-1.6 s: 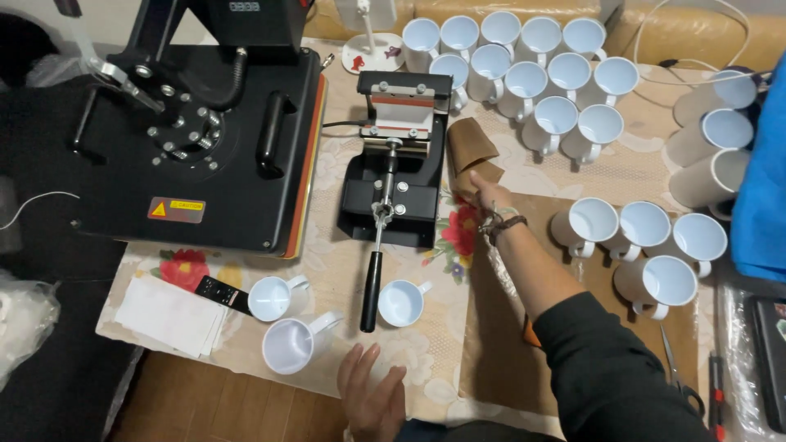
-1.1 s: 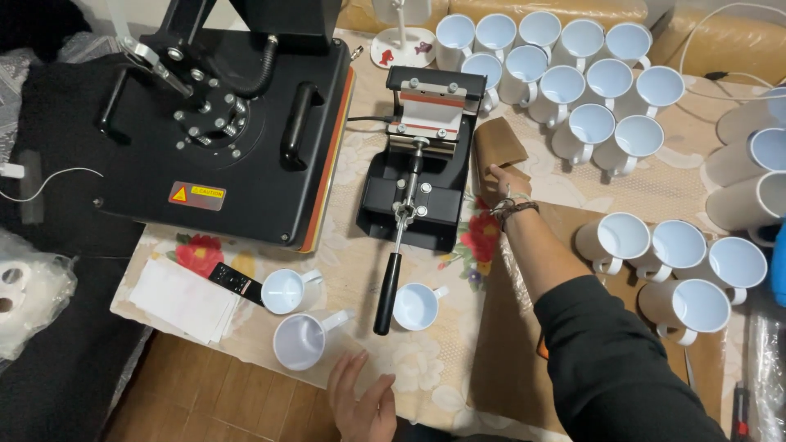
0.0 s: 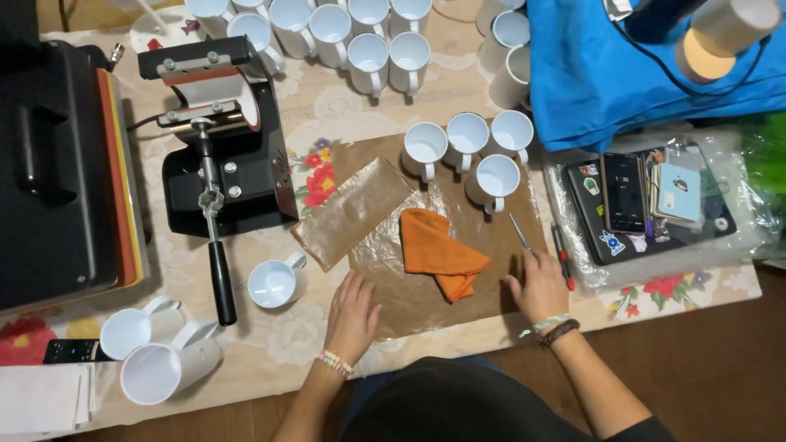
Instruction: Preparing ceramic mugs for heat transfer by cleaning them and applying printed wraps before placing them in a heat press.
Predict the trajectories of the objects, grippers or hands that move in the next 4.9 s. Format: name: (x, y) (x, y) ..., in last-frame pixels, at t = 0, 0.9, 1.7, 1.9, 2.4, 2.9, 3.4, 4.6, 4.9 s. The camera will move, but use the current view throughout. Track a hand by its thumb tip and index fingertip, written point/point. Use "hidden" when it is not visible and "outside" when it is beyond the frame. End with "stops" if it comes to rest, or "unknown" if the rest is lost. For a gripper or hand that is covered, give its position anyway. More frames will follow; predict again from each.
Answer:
black-handled scissors: (524, 243) (486, 216) (451, 228) (442, 231) (416, 240) (510, 271) (501, 276) stops
white paper sheet: (215, 93) (215, 93) (213, 89) (239, 95) (341, 152) stops
white ceramic mug: (273, 284) (273, 284) (273, 284) (273, 284) (273, 284) (273, 284) (273, 281) (364, 218) (362, 215)
left hand: (378, 305)/(372, 282) (379, 286)/(358, 253) (371, 286)/(353, 250) (371, 284)/(353, 251) (379, 286)/(359, 254) (370, 301)/(361, 281) (295, 359)/(282, 346) (365, 242)/(356, 241) (369, 251)/(366, 247)
right hand: (505, 275)/(525, 250) (502, 260)/(501, 213) (257, 109)/(245, 100) (288, 118)/(274, 108) (446, 276)/(439, 251) (508, 297)/(515, 275) (302, 270)/(288, 245) (368, 216)/(390, 225) (369, 225)/(395, 226)

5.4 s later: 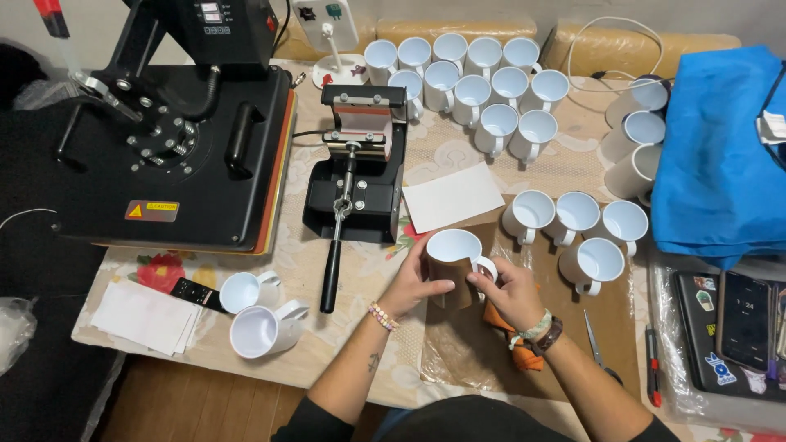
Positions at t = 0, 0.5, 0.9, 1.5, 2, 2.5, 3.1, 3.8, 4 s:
brown protective wrap sheet: (453, 279) (451, 293) (452, 292) (432, 281) (455, 296) (448, 315) (464, 306) (444, 286) (446, 286)
white ceramic mug: (454, 262) (452, 267) (456, 267) (445, 267) (450, 270) (456, 281) (462, 275) (463, 282) (465, 282)
left hand: (457, 290)/(437, 229) (459, 315)/(441, 231) (468, 314)/(444, 227) (426, 284)/(445, 260) (458, 307)/(453, 229) (481, 325)/(441, 228) (488, 317)/(440, 226) (444, 273)/(460, 243) (448, 267)/(464, 240)
right hand: (467, 273)/(488, 283) (472, 287)/(495, 294) (478, 287)/(499, 294) (484, 338)/(493, 279) (486, 302)/(497, 279) (503, 302)/(508, 288) (505, 302)/(514, 283) (488, 317)/(503, 282) (493, 316)/(487, 297)

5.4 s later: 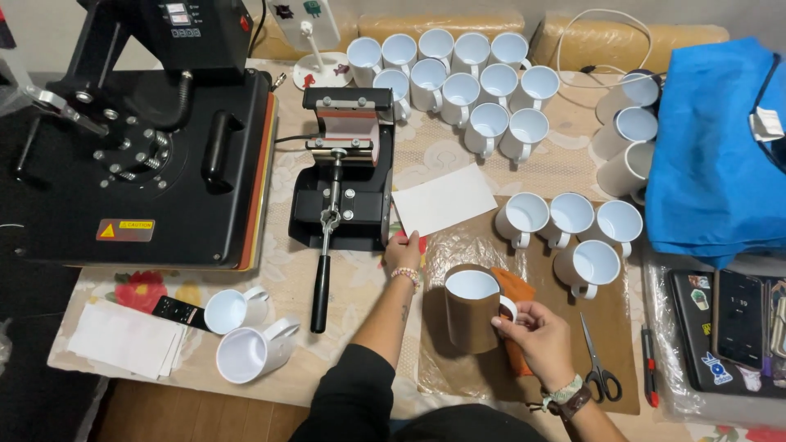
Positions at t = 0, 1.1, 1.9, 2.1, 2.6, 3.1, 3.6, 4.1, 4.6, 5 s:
brown protective wrap sheet: (472, 320) (452, 267) (437, 379) (441, 387) (424, 284) (468, 306) (453, 239) (471, 310) (412, 142) (397, 132)
white paper sheet: (443, 201) (435, 285) (466, 297) (467, 298) (418, 307) (451, 324) (454, 288) (450, 273) (410, 162) (402, 152)
white ceramic mug: (473, 306) (438, 273) (445, 334) (450, 336) (443, 297) (446, 293) (455, 279) (452, 271) (416, 149) (405, 140)
left hand: (422, 231)/(413, 241) (443, 301)/(419, 258) (456, 361)/(444, 291) (460, 348)/(447, 297) (422, 317)/(458, 266) (455, 333)/(463, 287) (476, 310)/(418, 235) (461, 333)/(450, 271) (358, 312)/(336, 280) (331, 330)/(341, 292)
right hand: (498, 323)/(513, 311) (455, 285)/(470, 272) (492, 341)/(499, 334) (500, 344)/(504, 341) (531, 373)/(540, 274) (475, 333)/(487, 288) (478, 302)/(493, 284) (467, 280)/(480, 279) (429, 155)/(445, 150) (410, 143)/(418, 134)

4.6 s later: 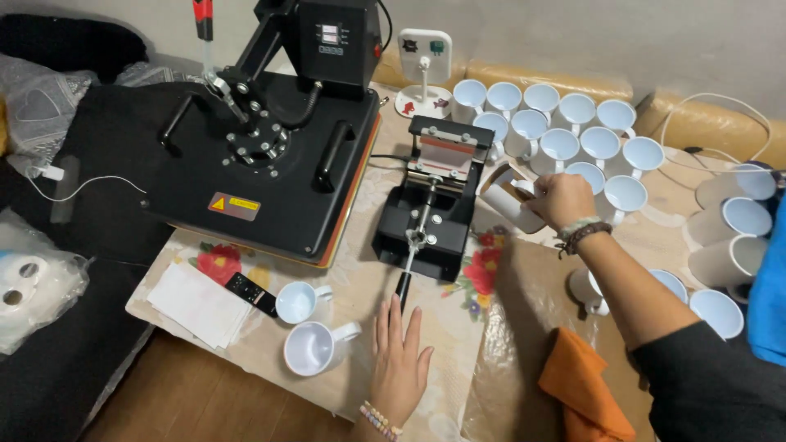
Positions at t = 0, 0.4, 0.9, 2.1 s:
brown protective wrap sheet: (513, 190) (493, 176) (487, 176) (436, 156)
white paper sheet: (507, 209) (494, 197) (491, 196) (435, 169)
white ceramic mug: (516, 198) (499, 185) (495, 183) (440, 157)
left hand: (432, 347)/(419, 309) (390, 356)/(411, 321) (397, 340)/(411, 318) (390, 337)/(404, 324)
right hand: (526, 206)/(547, 205) (504, 189)/(513, 182) (496, 188)/(509, 182) (467, 153)/(460, 159)

